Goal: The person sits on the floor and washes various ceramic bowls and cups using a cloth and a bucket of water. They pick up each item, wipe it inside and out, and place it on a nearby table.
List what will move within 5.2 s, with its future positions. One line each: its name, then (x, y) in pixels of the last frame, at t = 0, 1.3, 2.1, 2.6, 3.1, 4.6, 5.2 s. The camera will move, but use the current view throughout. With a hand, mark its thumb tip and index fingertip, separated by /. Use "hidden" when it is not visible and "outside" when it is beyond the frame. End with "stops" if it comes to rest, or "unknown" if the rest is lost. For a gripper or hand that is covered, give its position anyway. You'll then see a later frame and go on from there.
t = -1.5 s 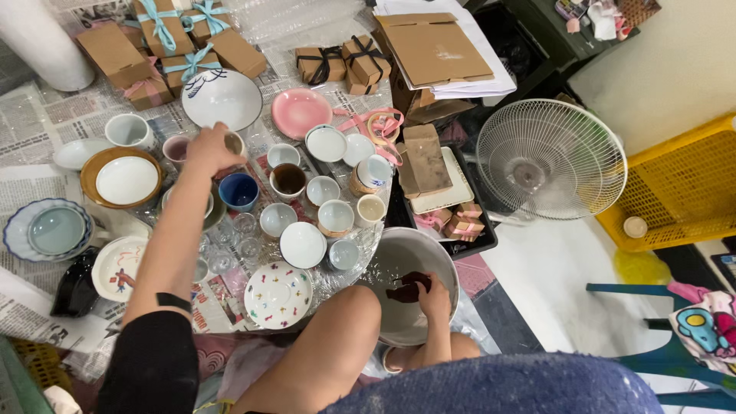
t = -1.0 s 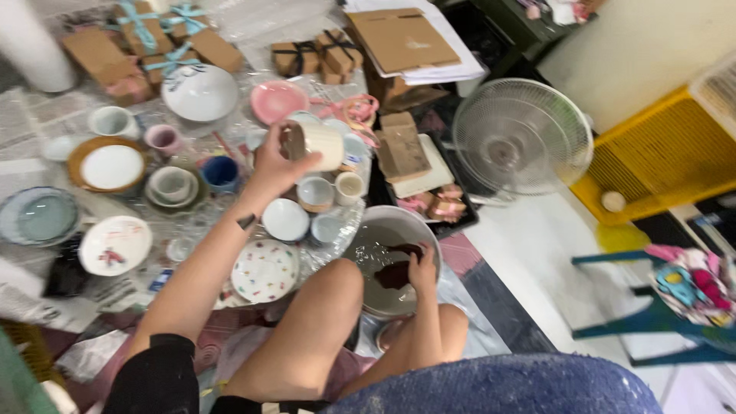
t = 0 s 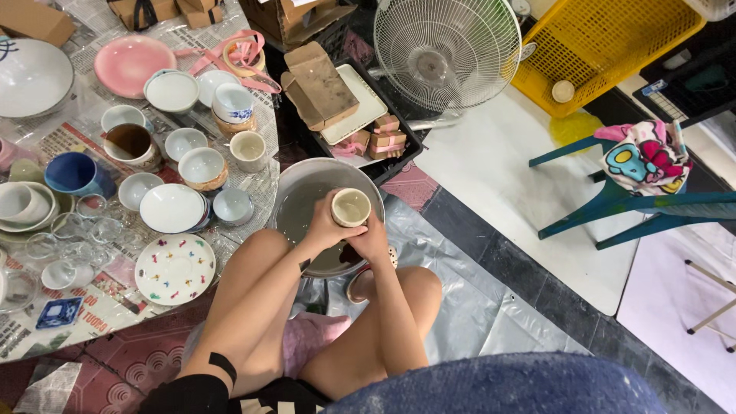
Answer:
cream ceramic cup: (351, 208) (345, 208) (346, 201) (362, 209) (370, 220) (366, 222) (358, 204)
dark red cloth: (350, 251) (373, 221) (374, 220) (359, 232) (362, 244) (366, 238) (356, 236)
left hand: (363, 229)/(346, 192) (362, 214)/(337, 203) (340, 215)/(338, 188) (348, 224)/(361, 192) (355, 227)/(370, 200) (361, 238)/(367, 203) (367, 219)/(350, 184)
right hand: (340, 228)/(358, 201) (371, 214)/(388, 202) (389, 204)/(395, 202) (366, 216)/(356, 199) (374, 208)/(364, 204) (372, 201)/(364, 203) (362, 202)/(374, 199)

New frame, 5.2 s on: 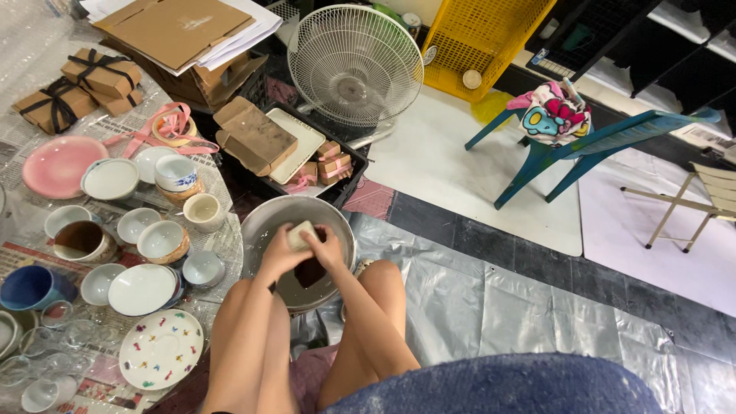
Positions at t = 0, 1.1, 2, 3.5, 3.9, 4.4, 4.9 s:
cream ceramic cup: (301, 236) (299, 233) (299, 231) outside outside (6, 244) outside
blue ceramic cup: (36, 289) (36, 289) (36, 289) (36, 289) (36, 289) (36, 289) (27, 274)
dark red cloth: (311, 267) (309, 257) (313, 254) (303, 248) (295, 240) (293, 238) (294, 247)
left hand: (315, 247)/(288, 220) (302, 224)/(296, 226) (315, 241)/(297, 220) outside (6, 219)/outside (45, 231)/outside (67, 284)/outside
right hand: (304, 233)/(316, 226) (312, 224)/(310, 219) (319, 219)/(316, 215) (327, 217)/(323, 219) (315, 209)/(313, 213) (307, 208)/(308, 210) (308, 210)/(309, 213)

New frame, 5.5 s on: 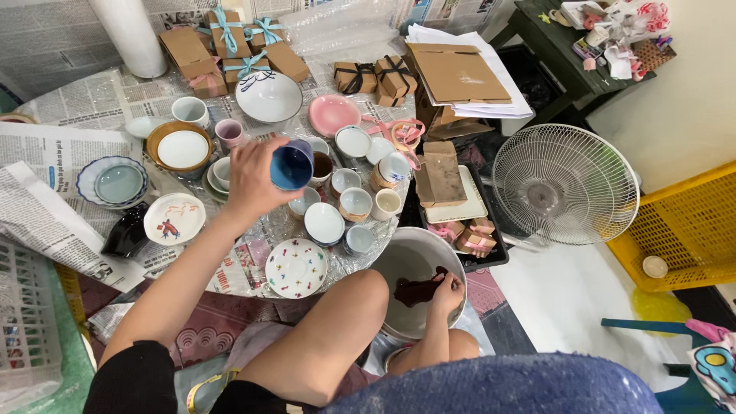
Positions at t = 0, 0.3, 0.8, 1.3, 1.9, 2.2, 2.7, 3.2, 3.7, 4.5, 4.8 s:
blue ceramic cup: (292, 166) (336, 187) (420, 281) (378, 297) (407, 276) (425, 260) (425, 268) (432, 271) (432, 270) (425, 255) (427, 256)
dark red cloth: (419, 289) (418, 293) (427, 312) (433, 303) (440, 298) (438, 302) (437, 291) (412, 302) (420, 293) (448, 252) (431, 255)
left hand: (300, 190)/(285, 141) (340, 210)/(323, 162) (431, 272)/(425, 277) (372, 294)/(367, 287) (414, 291)/(396, 267) (433, 275)/(413, 245) (414, 284)/(425, 251) (418, 278)/(438, 256) (415, 285)/(435, 255) (419, 281)/(428, 246) (427, 267)/(431, 237)
right hand: (453, 268)/(452, 271) (452, 273)/(450, 275) (453, 296)/(456, 296) (445, 300)/(454, 293) (457, 289)/(470, 285) (461, 293)/(470, 292) (449, 286)/(452, 276) (427, 277)/(428, 270) (451, 272)/(455, 273) (472, 254)/(474, 250) (428, 278)/(430, 259)

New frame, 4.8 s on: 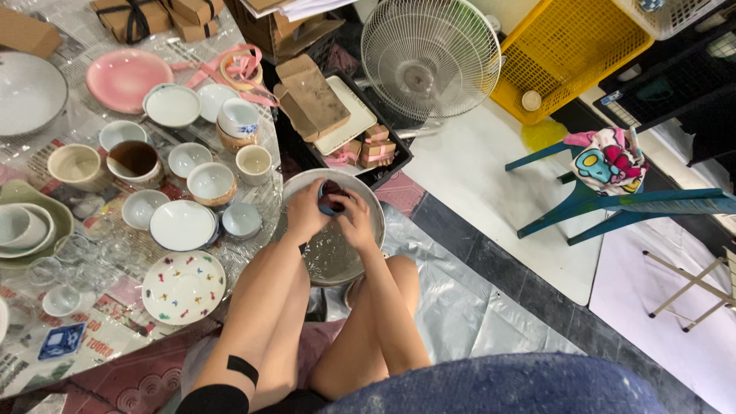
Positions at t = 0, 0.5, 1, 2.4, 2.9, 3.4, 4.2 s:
blue ceramic cup: (328, 201) (332, 206) (333, 201) (341, 215) (343, 198) (320, 203) (306, 192)
dark red cloth: (335, 194) (339, 204) (342, 197) hidden (341, 220) (341, 217) (341, 213)
left hand: (336, 210)/(325, 177) (328, 219)/(328, 184) (333, 221)/(329, 183) (342, 231)/(343, 191) (345, 191)/(337, 190) (324, 189)/(318, 192) (284, 174)/(297, 178)
right hand: (343, 219)/(336, 199) (332, 224)/(338, 191) (339, 217)/(347, 191) (341, 204)/(333, 206) (366, 197)/(348, 195) (317, 227)/(329, 206) (364, 198)/(355, 202)

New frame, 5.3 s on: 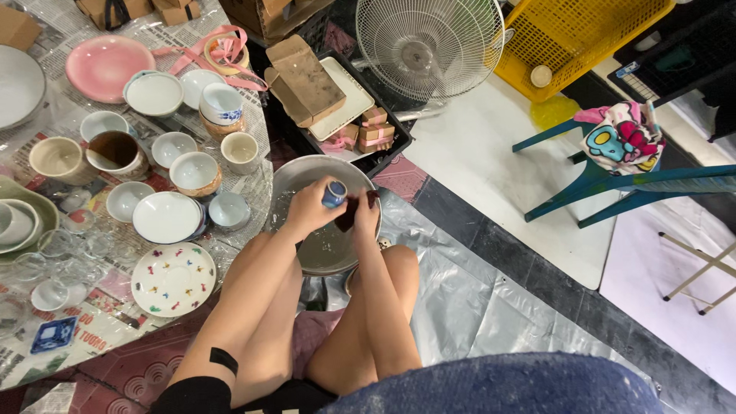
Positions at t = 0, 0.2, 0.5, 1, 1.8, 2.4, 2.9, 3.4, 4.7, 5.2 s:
blue ceramic cup: (333, 194) (342, 204) (344, 203) (346, 201) (343, 208) (335, 198) (289, 190) (120, 173) hidden (71, 184)
dark red cloth: (351, 213) (354, 207) (344, 224) (351, 225) (353, 226) (350, 227) (347, 228) (347, 224) (333, 216) (336, 218)
left hand: (346, 205)/(335, 185) (340, 220)/(340, 193) (335, 210)/(337, 192) (348, 212)/(347, 185) (345, 218)/(341, 190) (345, 206)/(336, 184) (268, 172)/(287, 173) (80, 150)/(126, 151) (126, 194)/(73, 156) (47, 205)/outside
right hand: (365, 188)/(358, 191) (366, 187)/(350, 181) (344, 196)/(348, 181) (377, 189)/(377, 182) (348, 199)/(353, 195) (359, 192)/(360, 193) (357, 194)/(358, 200) (352, 190)/(358, 192) (338, 188)/(349, 187) (337, 185)/(347, 186)

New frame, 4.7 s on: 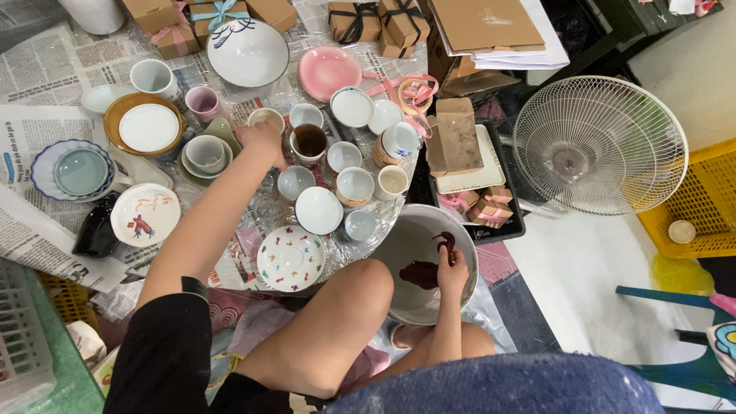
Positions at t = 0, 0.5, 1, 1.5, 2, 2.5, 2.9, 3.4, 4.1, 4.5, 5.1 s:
tall white ceramic cup: (206, 153) (213, 155) (206, 133) (409, 208) (411, 265) (397, 268) (416, 250) (459, 248) (454, 258) (457, 259) (445, 258)
dark red cloth: (424, 269) (427, 273) (427, 280) (431, 286) (442, 295) (459, 286) (455, 292) (440, 289) (413, 275) (431, 281) (422, 287)
left hand: (283, 174)/(265, 128) (233, 159)/(208, 129) (221, 153)/(193, 107) (399, 205)/(405, 181) (421, 277)/(401, 255) (401, 277)/(386, 256) (428, 258)/(409, 239) (455, 262)/(457, 229) (456, 278)/(466, 245) (458, 277)/(459, 240) (460, 266)/(455, 251)
right hand: (443, 247)/(451, 250) (445, 246)/(451, 249) (451, 251)/(454, 255) (459, 261)/(458, 260) (460, 280)/(467, 282) (464, 276)/(475, 275) (471, 273)/(481, 272) (465, 272)/(470, 267) (467, 253)/(443, 242) (463, 256)/(451, 255) (452, 259)/(442, 255)

